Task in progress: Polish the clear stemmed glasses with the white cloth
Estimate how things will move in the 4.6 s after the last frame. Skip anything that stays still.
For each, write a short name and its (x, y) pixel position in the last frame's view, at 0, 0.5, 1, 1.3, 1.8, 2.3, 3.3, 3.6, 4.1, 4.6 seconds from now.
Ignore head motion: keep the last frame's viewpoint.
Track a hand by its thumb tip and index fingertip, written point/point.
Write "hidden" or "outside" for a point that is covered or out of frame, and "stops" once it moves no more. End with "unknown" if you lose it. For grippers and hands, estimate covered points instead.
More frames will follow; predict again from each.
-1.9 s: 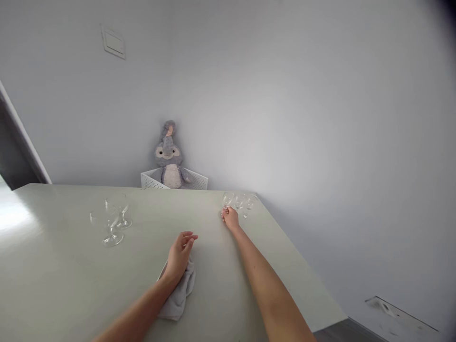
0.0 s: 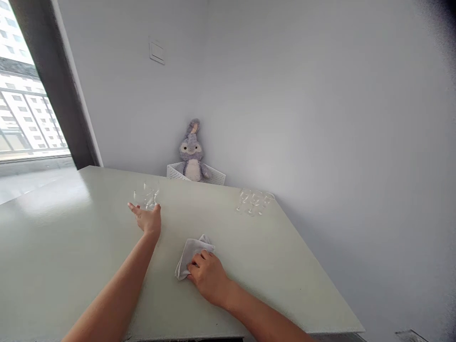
white cloth: (192, 256) (268, 231) (280, 243) (222, 242) (215, 239) (206, 247) (209, 237) (208, 243) (226, 222) (219, 238)
clear stemmed glass: (145, 203) (144, 201) (188, 205) (209, 222) (207, 222) (205, 223) (208, 220) (207, 221) (196, 219) (208, 222)
left hand: (160, 204)/(131, 202) (155, 208)/(132, 205) (192, 209)/(179, 196) (207, 223)/(205, 208) (207, 229)/(216, 218) (204, 219)/(206, 218) (206, 217)/(212, 217) (205, 218)/(209, 220) (193, 211)/(196, 213) (207, 220)/(210, 221)
right hand: (188, 278)/(189, 272) (267, 239)/(263, 238) (291, 225)/(285, 224) (235, 225)/(227, 220) (219, 223)/(217, 223) (213, 235)/(209, 226) (216, 234)/(214, 230) (213, 238)/(211, 229) (231, 233)/(223, 220) (223, 215)/(217, 218)

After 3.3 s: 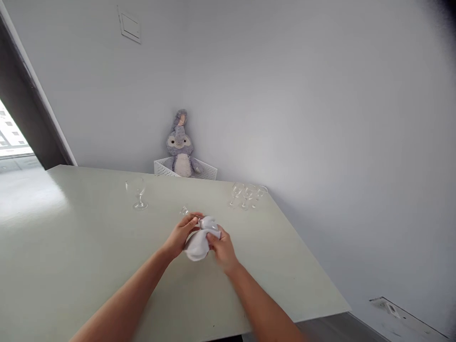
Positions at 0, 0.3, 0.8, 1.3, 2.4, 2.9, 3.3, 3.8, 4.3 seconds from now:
white cloth: (201, 240) (200, 248) (220, 222) (212, 242) (207, 279) stops
clear stemmed glass: (199, 220) (199, 222) (185, 219) (198, 223) (210, 230) (235, 221) (256, 205) (252, 201) (241, 201)
left hand: (198, 218)/(204, 217) (197, 219)/(201, 219) (183, 212)/(186, 213) (198, 221)/(202, 221) (207, 243)/(216, 244) (206, 238)/(221, 237) (199, 232)/(212, 226) (190, 223)/(196, 216) (177, 219)/(176, 213)
right hand: (209, 234)/(207, 229) (206, 239)/(204, 229) (225, 231)/(217, 218) (216, 214)/(209, 216) (212, 232)/(209, 242) (233, 224)/(230, 227) (251, 213)/(253, 213) (249, 209)/(251, 208) (237, 209)/(238, 208)

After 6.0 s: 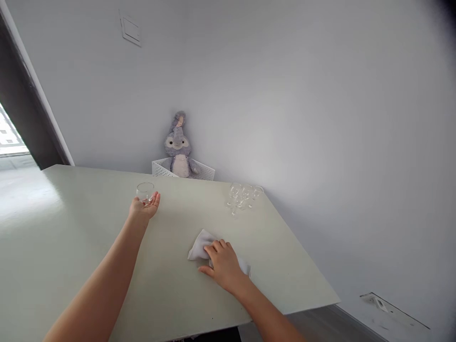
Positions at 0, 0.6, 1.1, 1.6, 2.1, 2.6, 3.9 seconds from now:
white cloth: (211, 252) (238, 252) (201, 232) (208, 224) (209, 240) (215, 223) (208, 239)
clear stemmed glass: (145, 195) (188, 203) (188, 211) (200, 213) (202, 216) stops
left hand: (137, 201)/(142, 198) (183, 201)/(182, 203) (191, 206)/(189, 207) (198, 210)/(199, 209) (203, 215)/(205, 211) stops
right hand: (200, 268)/(204, 251) (246, 229)/(234, 234) (211, 218)/(209, 207) (201, 229)/(197, 221) (211, 224)/(204, 219) (212, 236)/(206, 236) (216, 238)/(210, 230)

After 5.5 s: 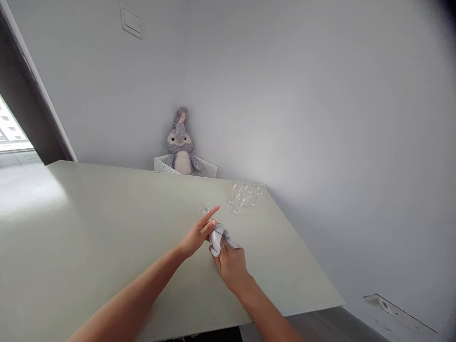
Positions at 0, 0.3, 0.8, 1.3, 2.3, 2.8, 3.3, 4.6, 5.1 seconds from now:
white cloth: (221, 240) (224, 249) (227, 244) (237, 250) (229, 217) (214, 217) (212, 241) (220, 232) (197, 249)
clear stemmed glass: (213, 223) (214, 222) (225, 226) (227, 242) (224, 222) (211, 216) (209, 223) (210, 221) (178, 200)
left hand: (214, 221)/(218, 208) (217, 226)/(223, 213) (218, 227)/(220, 219) (225, 251)/(227, 244) (217, 231)/(220, 224) (211, 228)/(209, 212) (212, 218)/(211, 212) (216, 222)/(205, 206) (183, 200)/(166, 193)
right hand: (212, 251)/(211, 245) (232, 228)/(222, 233) (226, 234)/(225, 238) (235, 258)/(235, 258) (239, 209)/(230, 212) (218, 219)/(209, 214) (212, 229)/(209, 236) (228, 217)/(216, 220) (206, 243)/(204, 233)

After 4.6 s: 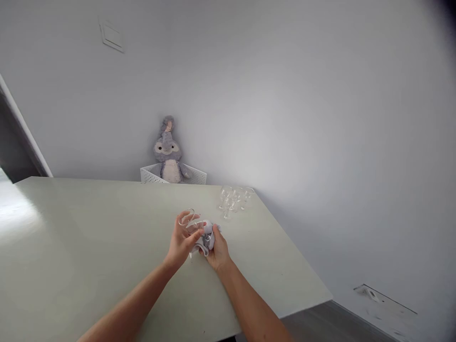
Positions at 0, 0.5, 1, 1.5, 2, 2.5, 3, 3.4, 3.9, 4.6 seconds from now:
white cloth: (204, 238) (177, 259) (174, 253) (174, 253) (174, 253) (167, 257) (193, 207) (192, 193) (126, 218) (243, 252)
clear stemmed glass: (195, 228) (161, 209) (212, 234) (246, 209) (239, 205) stops
left hand: (202, 229)/(191, 214) (167, 210)/(149, 203) (212, 251)/(206, 216) (173, 220)/(174, 214) (171, 219)/(173, 215) (166, 219)/(166, 215) (164, 220)/(164, 216) (169, 222)/(171, 219) (147, 217)/(147, 214) (152, 219)/(147, 216)
right hand: (216, 223)/(204, 227) (192, 252)/(191, 242) (213, 246)/(214, 252) (241, 216)/(240, 221) (237, 210)/(236, 212) (183, 257)/(180, 251) (192, 214)/(194, 207) (188, 196)/(193, 192) (129, 229)/(123, 221) (243, 267)/(240, 254)

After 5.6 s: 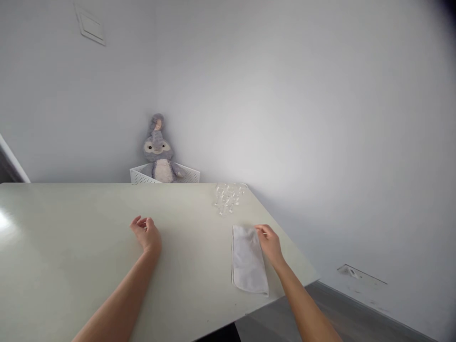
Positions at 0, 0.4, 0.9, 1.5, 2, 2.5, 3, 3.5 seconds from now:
clear stemmed glass: (218, 195) (218, 195) (218, 195) (220, 195) (207, 201) (185, 212) (168, 218) (165, 220)
clear stemmed glass: (220, 201) (220, 201) (212, 207) (199, 209) (152, 208) (107, 205) stops
left hand: (150, 220)/(141, 218) (157, 219)/(155, 215) (180, 224)/(182, 222) (196, 220)/(192, 210) (156, 211)/(156, 210) (112, 214)/(104, 210) (129, 231)/(126, 224) (168, 227)/(169, 224)
right hand: (259, 232)/(254, 229) (234, 225)/(232, 218) (211, 218)/(210, 210) (214, 202)/(216, 196) (201, 205)/(202, 205) (178, 221)/(178, 218) (226, 214)/(228, 210) (225, 209)/(230, 206)

